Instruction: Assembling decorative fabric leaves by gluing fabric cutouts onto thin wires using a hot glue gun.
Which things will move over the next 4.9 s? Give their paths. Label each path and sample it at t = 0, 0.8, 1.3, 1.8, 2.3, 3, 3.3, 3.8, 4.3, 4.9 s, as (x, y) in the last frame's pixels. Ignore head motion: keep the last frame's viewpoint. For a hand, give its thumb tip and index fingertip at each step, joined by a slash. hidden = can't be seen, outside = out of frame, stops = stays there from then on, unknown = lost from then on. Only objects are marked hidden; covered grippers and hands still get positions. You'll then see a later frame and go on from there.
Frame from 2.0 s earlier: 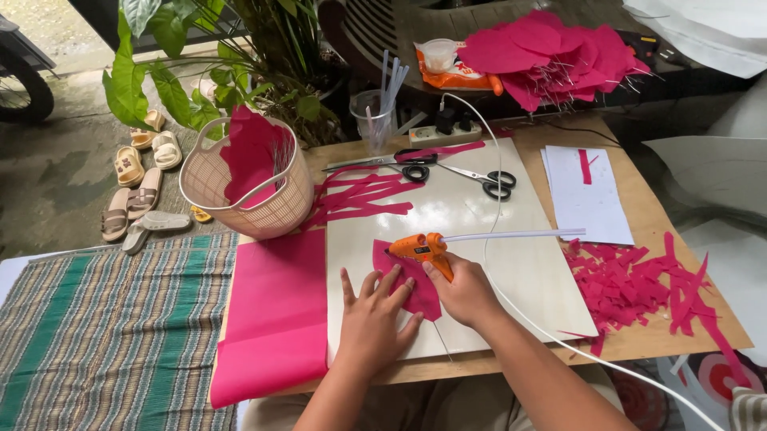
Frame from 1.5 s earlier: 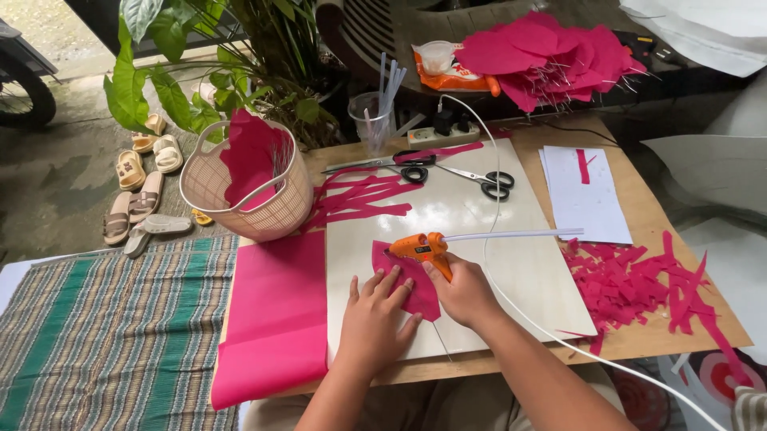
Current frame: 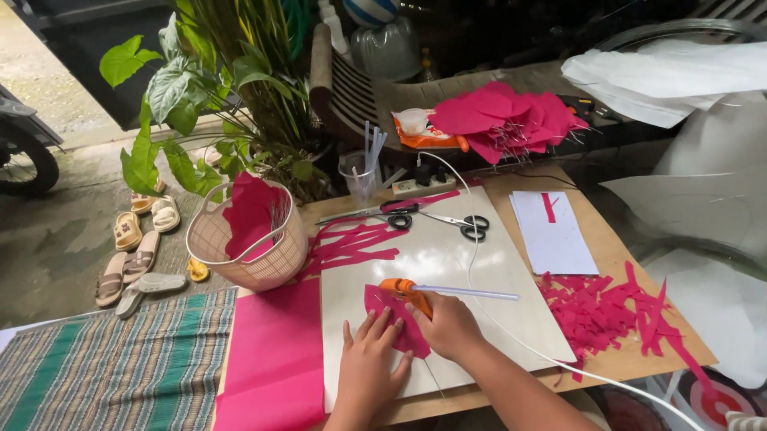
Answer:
orange hot glue gun: (404, 291) (402, 301) (422, 287) (543, 249) (558, 258) stops
long pink fabric strip: (424, 200) (424, 200) (424, 200) (424, 200) (424, 200) (424, 200) (424, 200) (396, 206) (393, 207) (463, 299)
right hand: (412, 307)/(415, 305) (420, 319)/(412, 308) (445, 311)/(438, 275) (567, 273)/(562, 242) (590, 274)/(576, 250) (503, 429)/(489, 418) (415, 265)/(404, 254) (406, 202)/(398, 198) (399, 205)/(397, 204) (508, 308)/(488, 313)

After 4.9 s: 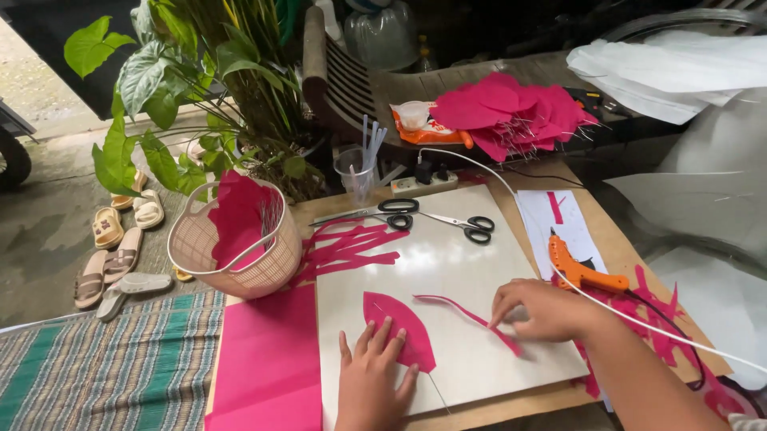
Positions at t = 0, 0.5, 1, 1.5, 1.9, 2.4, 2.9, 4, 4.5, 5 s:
long pink fabric strip: (470, 315) (423, 292) (436, 347) (434, 356) (437, 351) (438, 345) (417, 338) (414, 335) stops
left hand: (415, 370)/(402, 334) (423, 366)/(400, 334) (424, 375)/(400, 334) (423, 380)/(400, 336) (422, 381)/(402, 335) (423, 383)/(402, 335) stops
right hand: (517, 325)/(496, 329) (425, 297)/(432, 289) (403, 310)/(402, 300) (402, 308)/(398, 307) (404, 304)/(403, 305) (407, 306)/(404, 304) (379, 312)/(382, 312) stops

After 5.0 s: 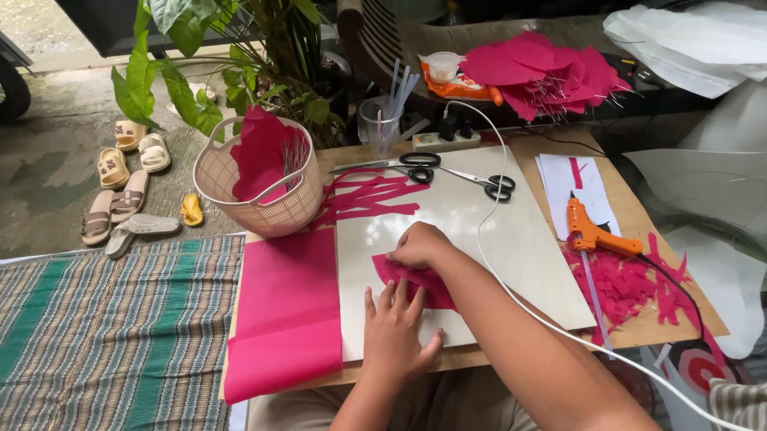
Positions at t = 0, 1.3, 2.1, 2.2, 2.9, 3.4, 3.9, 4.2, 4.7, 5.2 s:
pink fabric leaf with wire stem: (413, 281) (414, 280) (412, 281) (411, 282) (418, 282) (436, 291) stops
long pink fabric strip: (427, 285) (426, 284) (424, 284) (423, 285) (445, 311) (447, 325) (428, 259) (408, 234) (399, 245) (399, 245)
left hand: (439, 332)/(418, 288) (439, 332)/(418, 288) (438, 331)/(416, 289) (438, 332)/(416, 289) (424, 325)/(420, 292) (425, 312)/(432, 297) (421, 280)/(422, 250) (402, 255)/(399, 228) (412, 282)/(411, 255) (436, 306)/(424, 273)
right hand: (393, 259)/(401, 263) (392, 263)/(401, 262) (392, 267)/(402, 261) (391, 266)/(402, 261) (461, 286)/(450, 276) (481, 333)/(469, 317) (482, 342)/(460, 324) (481, 343)/(458, 323) (476, 346)/(456, 323) (512, 366)/(487, 353)

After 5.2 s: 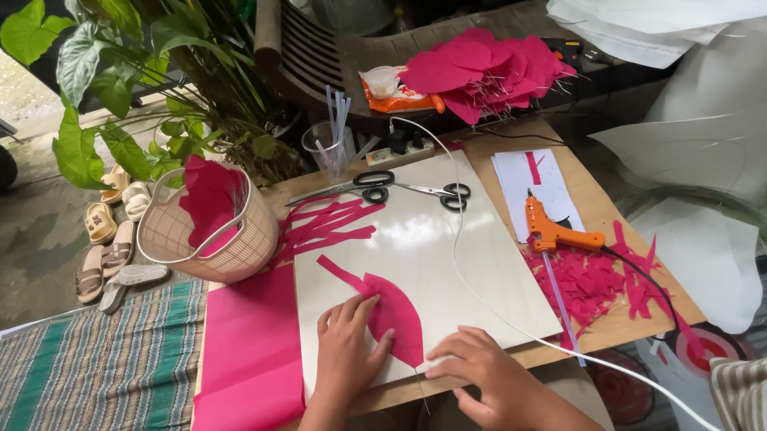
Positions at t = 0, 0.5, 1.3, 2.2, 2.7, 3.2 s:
orange hot glue gun: (548, 229) (548, 229) (548, 229) (441, 316) (413, 312) (410, 309)
left hand: (390, 333)/(375, 300) (387, 330)/(369, 303) (394, 332)/(373, 303) (390, 330)/(364, 295) (388, 326)/(359, 289) (383, 322)/(376, 303)
right hand: (465, 395)/(437, 383) (622, 264)/(600, 231) (579, 247)/(571, 217) (473, 332)/(456, 302) (428, 330)/(427, 319) (427, 328)/(426, 317)

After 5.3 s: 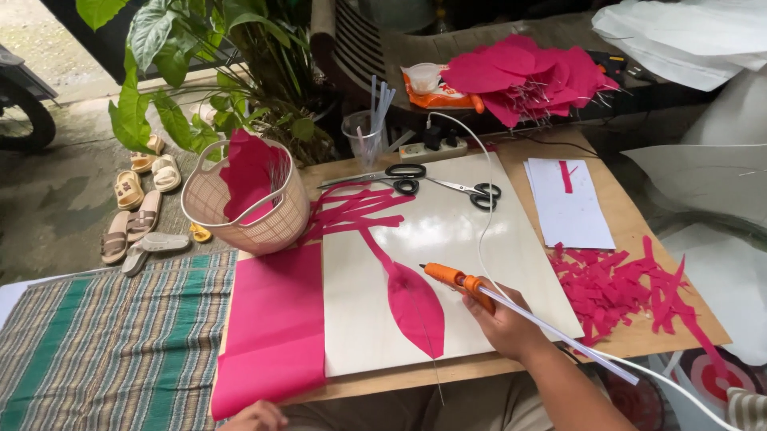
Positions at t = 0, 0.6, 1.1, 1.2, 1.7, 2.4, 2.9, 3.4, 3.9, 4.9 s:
long pink fabric strip: (378, 249) (378, 249) (378, 249) (378, 249) (383, 242) stops
left hand: outside (358, 408)/(361, 426) (323, 412)/(330, 396) (326, 372)/(334, 359) (414, 304)/(400, 274) (420, 305)/(400, 266) (424, 318)/(399, 266) (427, 314)/(399, 264) (421, 316)/(407, 291) (428, 318)/(399, 265)

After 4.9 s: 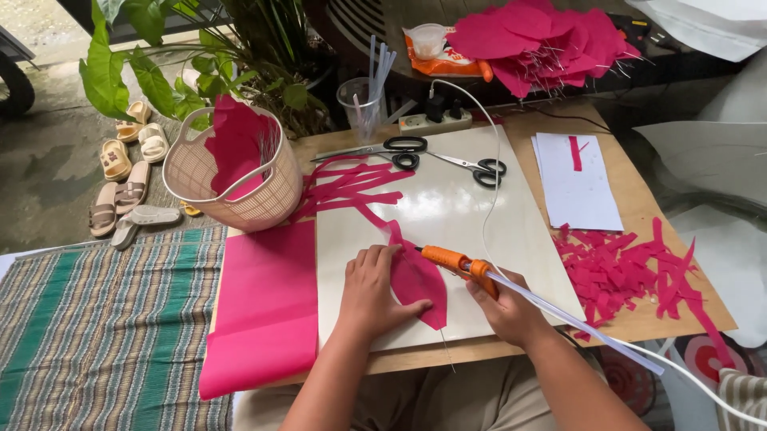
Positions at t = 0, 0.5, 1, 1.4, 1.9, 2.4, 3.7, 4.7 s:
orange hot glue gun: (460, 265) (447, 266) (439, 258) (438, 258) (438, 258) (436, 258) (442, 269) (446, 311)
right hand: (471, 283)/(473, 291) (460, 280)/(467, 284) (446, 272)/(460, 282) (445, 272)/(461, 282) (446, 272)/(458, 284) (444, 271)/(458, 286) (455, 292)/(459, 279) (470, 343)/(466, 299)

